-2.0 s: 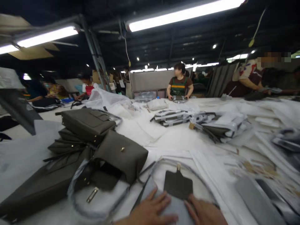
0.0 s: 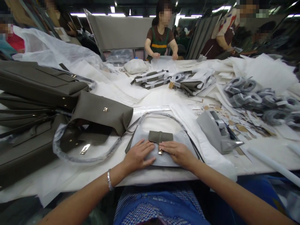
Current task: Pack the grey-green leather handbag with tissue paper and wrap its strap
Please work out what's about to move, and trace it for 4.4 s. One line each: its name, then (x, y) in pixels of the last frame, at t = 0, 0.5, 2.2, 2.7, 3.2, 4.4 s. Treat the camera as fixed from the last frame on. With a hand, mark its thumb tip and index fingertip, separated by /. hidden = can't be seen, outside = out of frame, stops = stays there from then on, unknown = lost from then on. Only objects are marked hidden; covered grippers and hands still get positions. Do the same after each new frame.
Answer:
white rectangular foam pad: hidden hidden hidden (178, 89) (153, 144) (160, 149)
left hand: (154, 158)/(157, 147) (155, 161)/(164, 159) unknown
right hand: (169, 150)/(157, 147) (161, 150)/(159, 151) (191, 98)/(192, 95) (189, 95)/(187, 91) (167, 154)/(159, 136) (168, 164)/(161, 151)

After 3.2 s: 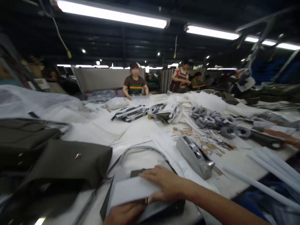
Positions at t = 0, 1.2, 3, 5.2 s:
white rectangular foam pad: (135, 189) (144, 194) (145, 196) (145, 196)
right hand: (151, 200)/(140, 177) (154, 214)/(145, 197) (288, 205)/(281, 190) unknown

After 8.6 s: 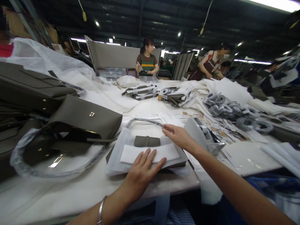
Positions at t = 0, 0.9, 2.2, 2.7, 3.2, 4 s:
white tissue strip: (163, 181) (163, 133) (165, 160) (166, 161) (167, 161) (168, 167)
left hand: (154, 167)/(165, 159) (146, 168)/(159, 160) (153, 176)/(165, 170) (154, 177)/(165, 171) (154, 176)/(164, 172) (149, 175)/(165, 164)
right hand: (163, 132)/(162, 128) (158, 129)/(160, 129) (177, 178)/(162, 166) (153, 144)/(150, 140) (157, 145)/(156, 149) (172, 174)/(165, 166)

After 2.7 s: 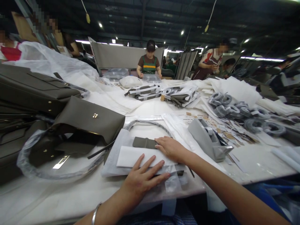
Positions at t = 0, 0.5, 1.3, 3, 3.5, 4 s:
white tissue strip: (170, 164) (170, 164) (171, 170) hidden hidden (176, 200)
left hand: (157, 180)/(168, 175) (157, 179)/(168, 175) (152, 178)/(168, 167) unknown
right hand: (155, 146)/(153, 141) (160, 147)/(159, 151) (175, 177)/(168, 170) unknown

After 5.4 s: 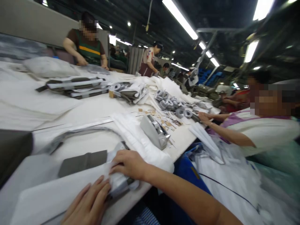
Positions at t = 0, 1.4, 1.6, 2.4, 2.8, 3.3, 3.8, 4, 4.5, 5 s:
piece of clear tape: hidden (159, 128) (161, 132) (172, 146) (126, 166) (115, 167) (116, 162) (115, 158) stops
left hand: (104, 198)/(112, 183) (99, 198)/(116, 176) stops
right hand: (109, 173)/(113, 169) (155, 125)/(159, 130) unknown

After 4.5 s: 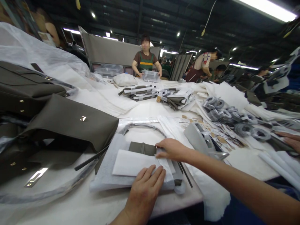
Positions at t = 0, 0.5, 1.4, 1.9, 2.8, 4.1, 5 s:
grey-green leather handbag: (141, 162) (141, 162) (146, 153) (143, 148) (146, 146) (160, 149) (153, 171)
translucent tissue sheet: (123, 173) (123, 173) (135, 154) (134, 151) (133, 150) (143, 150) (140, 177)
white rectangular foam pad: (142, 164) (142, 164) (149, 154) (147, 148) (147, 144) (161, 147) (159, 173)
white tissue strip: (165, 166) (165, 166) (167, 150) (163, 137) (162, 135) (186, 142) hidden
white tissue strip: hidden hidden hidden hidden (192, 154) (144, 199) (137, 139)
left hand: (162, 184)/(166, 171) (157, 181)/(166, 171) (124, 171)/(135, 161) (130, 175)/(130, 157) (125, 171)/(125, 156) (134, 173)/(141, 163) (136, 195)/(148, 187)
right hand: (156, 151)/(156, 146) (158, 144)/(154, 142) (168, 180)/(164, 177) (162, 172)/(162, 163) (197, 155)/(191, 151) (138, 204)/(133, 188) (136, 134)/(138, 136)

